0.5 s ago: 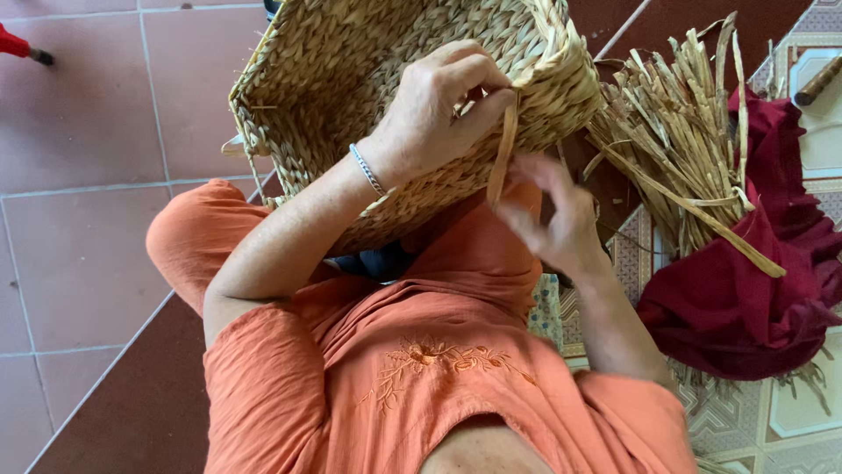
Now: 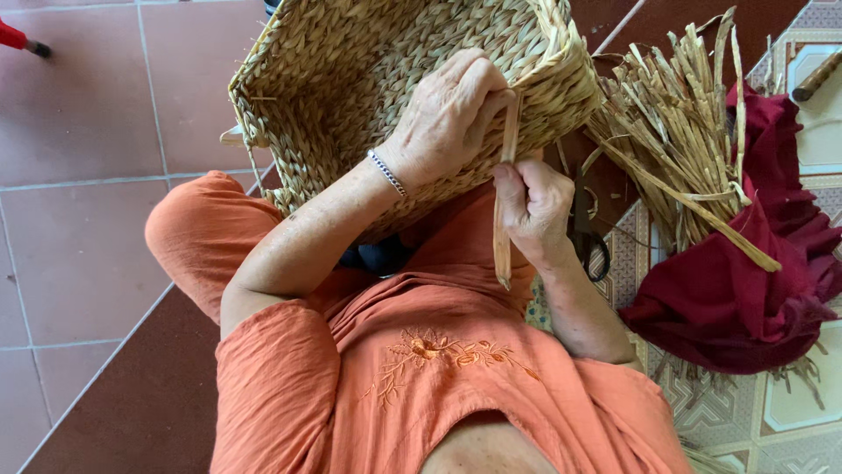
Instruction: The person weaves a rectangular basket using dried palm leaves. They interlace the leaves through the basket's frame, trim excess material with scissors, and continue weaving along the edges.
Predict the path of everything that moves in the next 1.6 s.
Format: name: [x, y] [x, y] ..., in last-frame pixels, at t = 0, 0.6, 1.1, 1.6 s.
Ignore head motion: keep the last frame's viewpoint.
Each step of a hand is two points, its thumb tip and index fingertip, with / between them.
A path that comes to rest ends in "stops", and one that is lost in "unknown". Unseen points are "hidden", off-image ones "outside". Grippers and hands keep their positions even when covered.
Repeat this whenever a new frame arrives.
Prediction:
rectangular woven basket: [401, 95] [378, 38] [409, 75] [414, 93]
dried palm leaf weaving strip: [504, 188] outside outside [493, 41]
left hand: [509, 94]/[497, 86] [515, 14]/[512, 29] unknown
right hand: [501, 166]/[513, 182] [539, 42]/outside [523, 77]/outside [526, 95]/[616, 23]

